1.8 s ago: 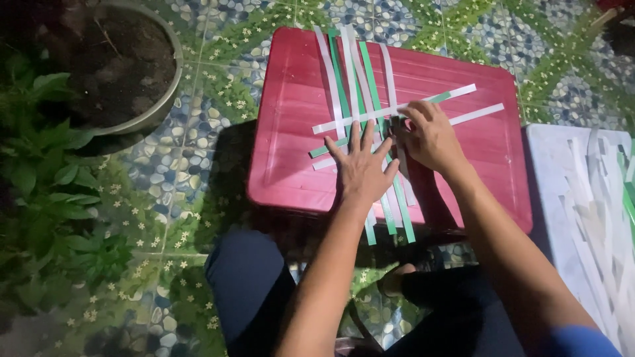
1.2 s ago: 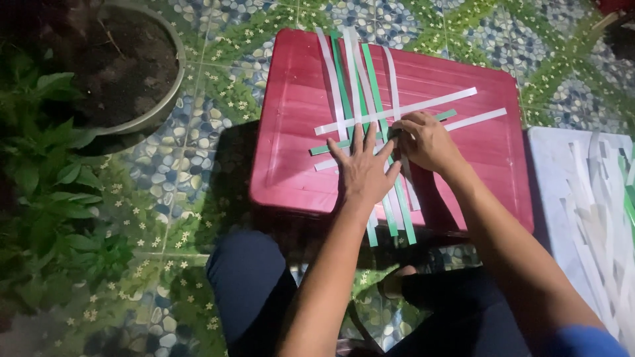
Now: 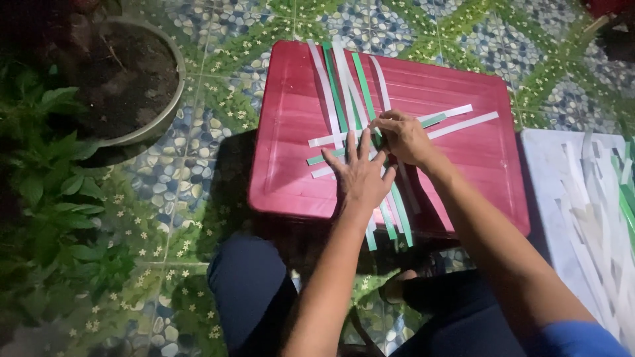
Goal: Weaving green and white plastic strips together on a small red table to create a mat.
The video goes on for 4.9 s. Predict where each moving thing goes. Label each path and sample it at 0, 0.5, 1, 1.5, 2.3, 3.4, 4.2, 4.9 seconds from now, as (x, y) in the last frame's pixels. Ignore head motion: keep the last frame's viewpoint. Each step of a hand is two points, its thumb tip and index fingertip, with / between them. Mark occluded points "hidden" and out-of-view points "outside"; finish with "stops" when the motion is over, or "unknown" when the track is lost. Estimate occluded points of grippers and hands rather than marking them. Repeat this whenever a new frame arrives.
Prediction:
right hand: (383, 126)/(369, 125) (384, 126)/(373, 121) (379, 136)/(359, 126) (372, 141)/(362, 129) (387, 131)/(375, 127) (407, 158)/(390, 111) (399, 164)/(383, 127) (396, 151)/(390, 110)

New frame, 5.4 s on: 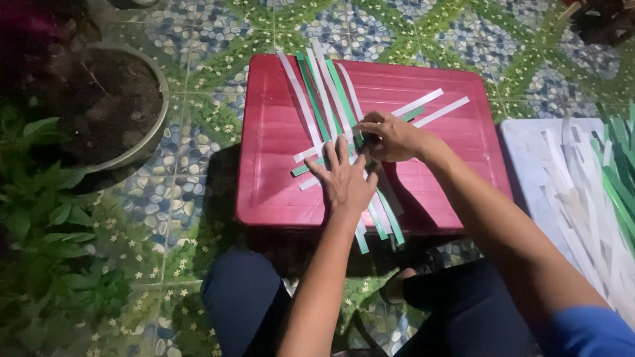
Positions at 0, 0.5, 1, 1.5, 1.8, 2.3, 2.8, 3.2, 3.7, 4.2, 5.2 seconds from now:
right hand: (372, 151)/(354, 130) (373, 153)/(355, 130) (374, 150)/(357, 132) (376, 154)/(355, 131) (374, 156)/(355, 132) (375, 159)/(357, 138) (362, 171)/(351, 140) (361, 159)/(354, 138) (363, 164)/(351, 139) (366, 174)/(352, 142) (364, 166)/(354, 140)

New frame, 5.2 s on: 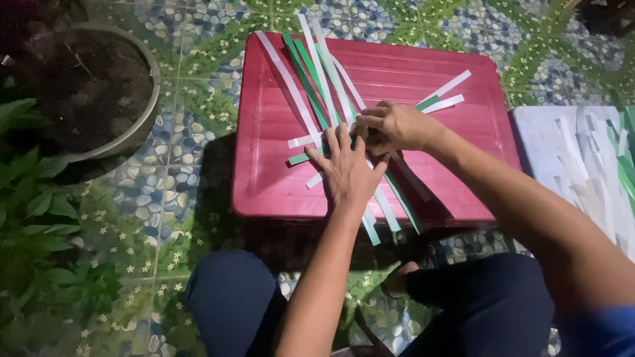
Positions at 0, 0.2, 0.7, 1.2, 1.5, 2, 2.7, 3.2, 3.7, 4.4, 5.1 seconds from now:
woven green and white plastic strips: (346, 139) (346, 139) (345, 138) (347, 139) (348, 138) (348, 138) (264, 181) (269, 175) (349, 145) (361, 139) (360, 138)
left hand: (380, 161)/(361, 140) (380, 160)/(363, 139) (381, 163)/(362, 136) (379, 165)/(361, 138) (378, 165)/(360, 139) (380, 165)/(365, 147) (305, 198)/(282, 188) (309, 175)/(280, 154) (391, 158)/(366, 131) (398, 157)/(378, 127) (397, 155)/(376, 126)
right hand: (369, 153)/(358, 124) (367, 152)/(355, 125) (366, 145)/(359, 123) (362, 145)/(358, 124) (364, 143)/(358, 126) (369, 141)/(359, 123) (289, 187)/(281, 161) (523, 184)/(530, 173) outside outside outside

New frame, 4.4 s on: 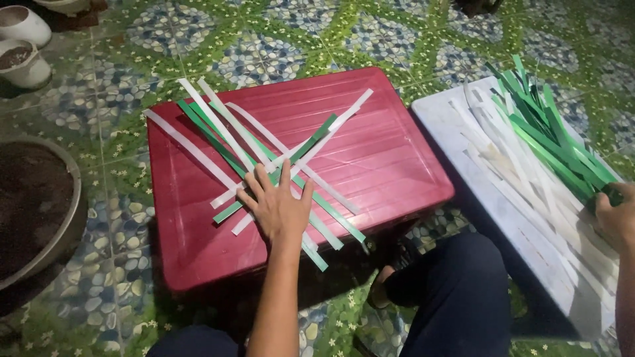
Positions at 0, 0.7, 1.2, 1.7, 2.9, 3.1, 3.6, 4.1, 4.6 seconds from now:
green plastic strip: hidden hidden hidden (559, 110) (378, 120) (384, 111) (374, 108) (347, 117) (345, 120)

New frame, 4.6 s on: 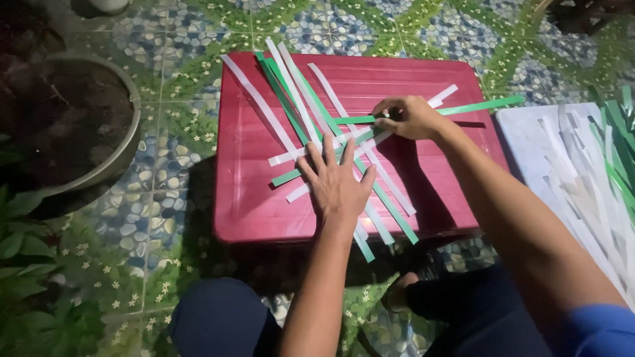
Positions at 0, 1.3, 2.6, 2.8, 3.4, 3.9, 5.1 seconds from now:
green plastic strip: (429, 113) (423, 106) (415, 107) (415, 105) (408, 107) (403, 99) (406, 95)
right hand: (376, 124)/(369, 113) (353, 122)/(347, 109) (355, 117)/(348, 108) (355, 117)/(346, 108) (352, 116)/(341, 108) (342, 124)/(332, 116) (342, 117)/(334, 112)

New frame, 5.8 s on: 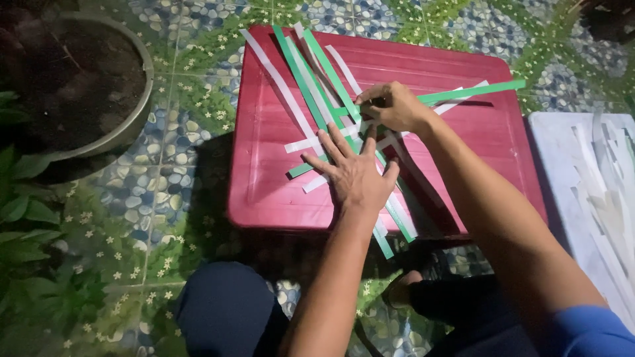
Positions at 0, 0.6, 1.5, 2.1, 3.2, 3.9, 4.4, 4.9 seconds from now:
green plastic strip: (429, 99) (435, 89) (418, 98) (414, 98) (410, 91) (408, 103) (413, 112) (415, 114)
left hand: (393, 162)/(370, 140) (393, 163)/(369, 145) (393, 161)/(364, 128) (393, 160)/(359, 121) (393, 164)/(351, 123) (396, 158)/(335, 139) (362, 172)/(334, 143) (387, 160)/(340, 130)
right hand: (365, 111)/(354, 102) (356, 110)/(347, 102) (357, 112)/(348, 108) (359, 111)/(350, 109) (358, 105)/(350, 93) (330, 108)/(307, 104) (325, 102)/(314, 105) (333, 108)/(317, 104)

